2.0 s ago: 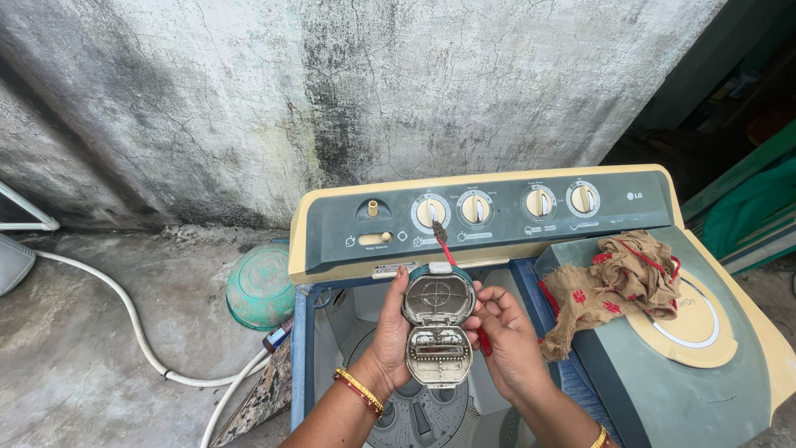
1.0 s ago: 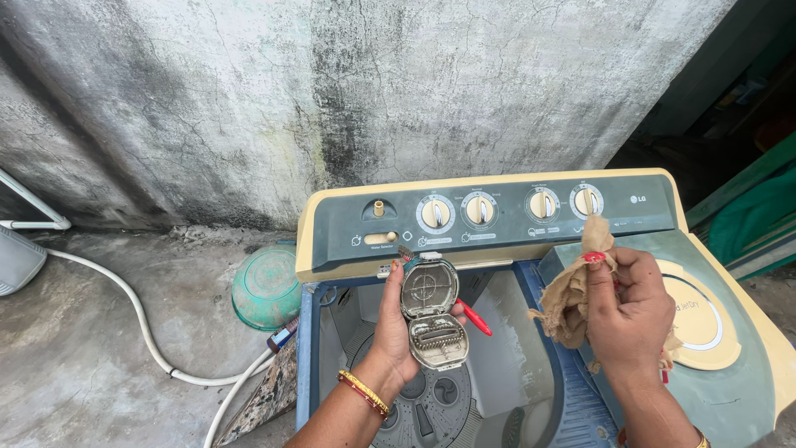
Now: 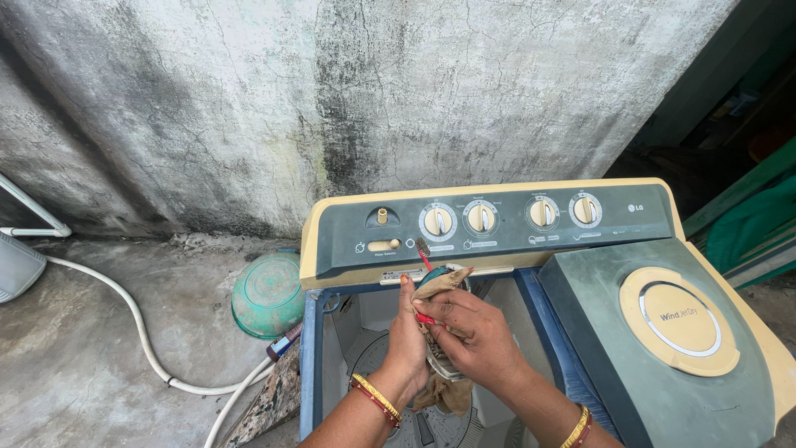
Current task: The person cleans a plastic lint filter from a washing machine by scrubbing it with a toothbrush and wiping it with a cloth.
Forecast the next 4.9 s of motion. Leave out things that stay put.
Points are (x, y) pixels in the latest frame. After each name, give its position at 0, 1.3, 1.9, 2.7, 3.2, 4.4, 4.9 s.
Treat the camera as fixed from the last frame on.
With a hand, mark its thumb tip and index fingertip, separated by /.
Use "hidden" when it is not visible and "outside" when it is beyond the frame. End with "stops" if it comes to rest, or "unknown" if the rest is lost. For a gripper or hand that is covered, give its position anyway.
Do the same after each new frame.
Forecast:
round hinged lint filter: (438, 317) (446, 335) (445, 320) (433, 318) (422, 307) (429, 314) (434, 319)
red toothbrush: (427, 263) (435, 264) (426, 268) (413, 269) (393, 257) (403, 260) (413, 266)
beige cloth with red pattern: (443, 336) (459, 327) (448, 319) (432, 365) (473, 298) (450, 349) (428, 373)
left hand: (402, 280)/(453, 291) (412, 275)/(455, 286) (435, 277)/(449, 289) (411, 279)/(433, 307) (381, 264)/(429, 281) (393, 269)/(433, 283) (406, 278)/(439, 289)
right hand: (431, 325)/(417, 300) (448, 304)/(468, 286) (451, 308)/(449, 292) (425, 325)/(415, 302) (495, 286)/(482, 261) (464, 301)/(450, 294) (445, 303)/(441, 286)

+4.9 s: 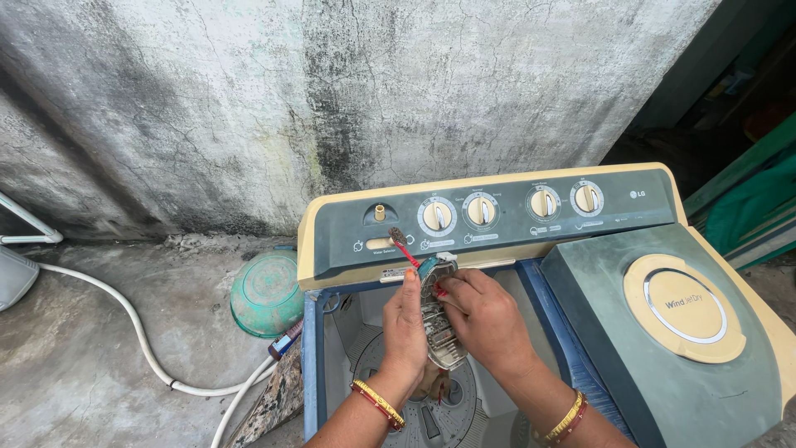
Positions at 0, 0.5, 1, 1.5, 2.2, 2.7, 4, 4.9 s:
red toothbrush: (413, 261) (409, 268) (414, 272) (412, 273) (460, 303) (406, 254) (408, 265) (416, 272)
beige cloth with red pattern: (433, 373) (428, 387) (443, 352) (440, 367) (489, 316) (481, 318) (462, 373) (451, 277)
left hand: (406, 275)/(440, 284) (418, 277)/(438, 307) (430, 284)/(432, 281) (432, 285)/(432, 282) (376, 271)/(437, 274) (389, 270)/(445, 272) (394, 273)/(430, 278) (407, 275)/(452, 290)
right hand: (447, 299)/(442, 281) (440, 307)/(437, 299) (433, 307)/(429, 302) (441, 305)/(445, 306) (520, 284)/(518, 269) (474, 286)/(478, 274) (454, 322)/(428, 303) (463, 300)/(446, 273)

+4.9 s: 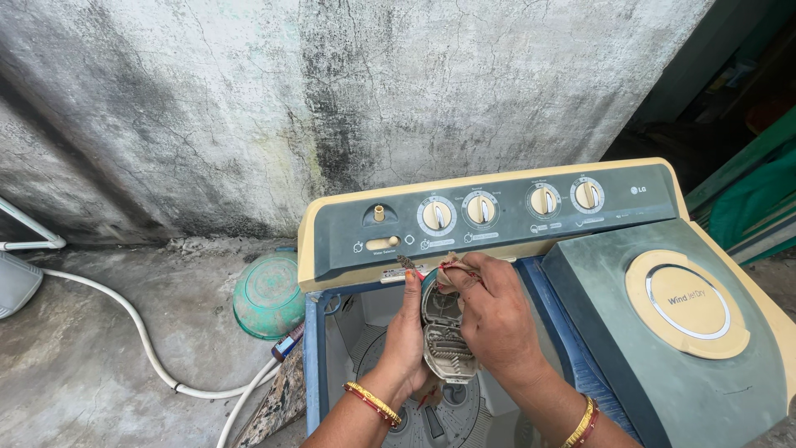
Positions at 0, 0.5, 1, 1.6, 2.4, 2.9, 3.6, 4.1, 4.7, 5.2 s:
round hinged lint filter: (444, 326) (440, 313) (439, 314) (436, 308) (441, 317) (440, 317) (431, 315) (428, 303) stops
red toothbrush: (415, 273) (400, 263) (398, 271) (393, 264) (407, 271) (408, 272) (404, 271) (404, 261) stops
beige cloth with red pattern: (450, 276) (470, 318) (435, 372) (459, 360) (468, 360) (453, 379) (443, 381) (435, 373) (445, 365) (429, 391)
left hand: (407, 275)/(453, 289) (407, 266)/(448, 283) (408, 267)/(445, 282) (401, 262)/(445, 278) (418, 267)/(450, 284) (427, 277)/(437, 284) (411, 283)/(435, 288) (406, 276)/(431, 276) (403, 274)/(427, 283) (409, 268)/(432, 281)
right hand: (463, 300)/(446, 272) (470, 316)/(457, 290) (467, 311)/(448, 277) (466, 311)/(442, 283) (472, 308)/(455, 279) (467, 335)/(441, 306) (452, 325)/(432, 299) (460, 330)/(428, 311) (466, 332)/(441, 304) (453, 332)/(418, 312)

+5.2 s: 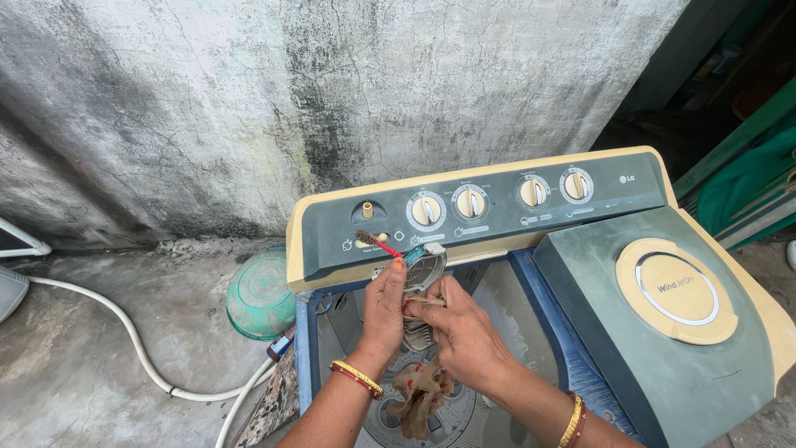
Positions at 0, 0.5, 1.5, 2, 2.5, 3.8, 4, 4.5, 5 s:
round hinged lint filter: (419, 296) (415, 298) (412, 290) (410, 290) (421, 299) (430, 307) (434, 311) (441, 320) (431, 320)
red toothbrush: (394, 254) (388, 254) (385, 252) (379, 254) (396, 258) (401, 266) (408, 267) (407, 270) (390, 270)
beige cloth with red pattern: (420, 386) (429, 362) (431, 378) (456, 356) (443, 371) (460, 367) (451, 372) (441, 383) (444, 383)
left hand: (398, 263)/(422, 276) (389, 262)/(421, 269) (393, 256)/(413, 258) (383, 263)/(411, 259) (398, 266)/(423, 272) (407, 275)/(435, 274) (434, 291)/(442, 270) (401, 273)/(448, 280) (393, 272)/(435, 287)
right hand: (444, 327)/(408, 308) (442, 309)/(427, 301) (439, 319)/(420, 288) (483, 300)/(463, 292) (465, 316)/(440, 299) (464, 284)/(470, 270) (446, 295)/(449, 278) (451, 287)/(451, 272) (431, 313)/(416, 299)

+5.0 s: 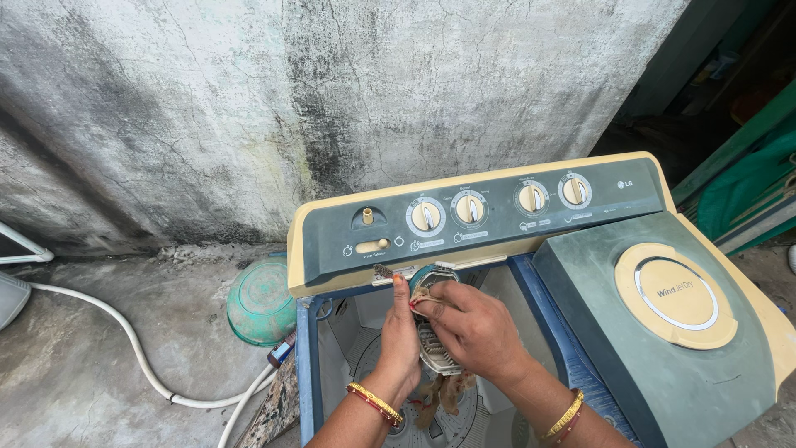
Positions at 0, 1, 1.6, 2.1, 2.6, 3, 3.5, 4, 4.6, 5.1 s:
round hinged lint filter: (433, 324) (455, 322) (468, 316) (467, 322) (448, 309) (443, 310) (443, 321) (426, 325) (405, 300) (427, 307)
red toothbrush: (392, 275) (400, 282) (422, 278) (427, 279) (409, 279) (404, 282) (407, 283) (387, 286) (412, 261) (376, 310)
beige cloth with red pattern: (445, 386) (508, 387) (519, 369) (519, 394) (506, 381) (486, 388) (481, 384) (467, 394) (466, 375) (488, 372)
left hand: (395, 277)/(436, 291) (410, 282)/(457, 286) (436, 279)/(466, 282) (443, 278)/(461, 294) (419, 283)/(437, 280) (415, 285)/(436, 283) (423, 292)/(435, 270) (406, 294)/(416, 274) (356, 287)/(392, 263) (397, 286)/(424, 281)
right hand: (432, 317)/(417, 302) (491, 308)/(480, 292) (503, 295)/(499, 278) (496, 312)/(471, 302) (474, 316)/(441, 303) (469, 319)/(433, 311) (462, 316)/(436, 306) (441, 322)/(415, 313) (465, 323)/(457, 298) (447, 287)/(444, 267)

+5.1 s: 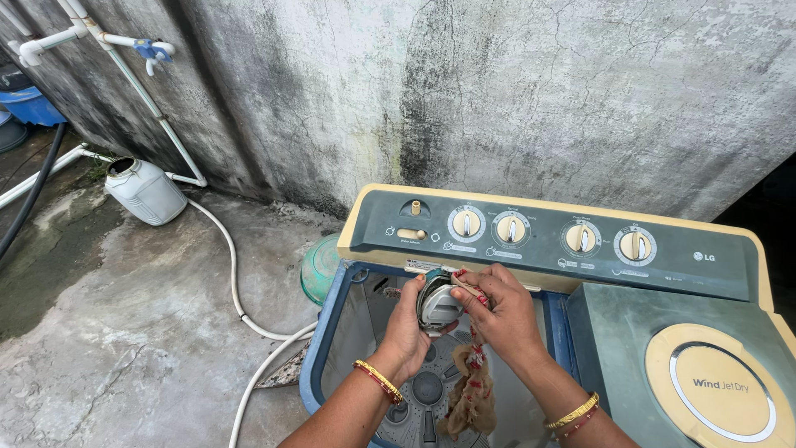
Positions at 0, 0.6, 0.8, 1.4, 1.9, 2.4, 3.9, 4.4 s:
round hinged lint filter: (438, 304) (417, 287) (421, 286) (426, 293) (426, 299) (434, 312) (581, 278) (496, 288)
red toothbrush: (394, 291) (449, 295) (373, 295) (460, 302) (465, 310) (466, 325) (612, 300) (532, 292)
beige cloth with red pattern: (471, 380) (450, 355) (437, 358) (594, 324) (603, 350) (642, 360) (697, 282) (680, 294)
left hand: (417, 276)/(445, 282) (382, 270)/(423, 270) (384, 270)/(421, 270) (392, 272)/(434, 274) (392, 274)/(441, 280) (402, 282)/(444, 290) (552, 244)/(595, 264) (463, 258)/(510, 269)
right hand: (458, 290)/(464, 274) (478, 311)/(468, 293) (456, 326)/(446, 310) (684, 261)/(686, 251) (706, 308)/(716, 303) (536, 353)/(541, 317) (650, 307)/(653, 280) (545, 300)/(539, 292)

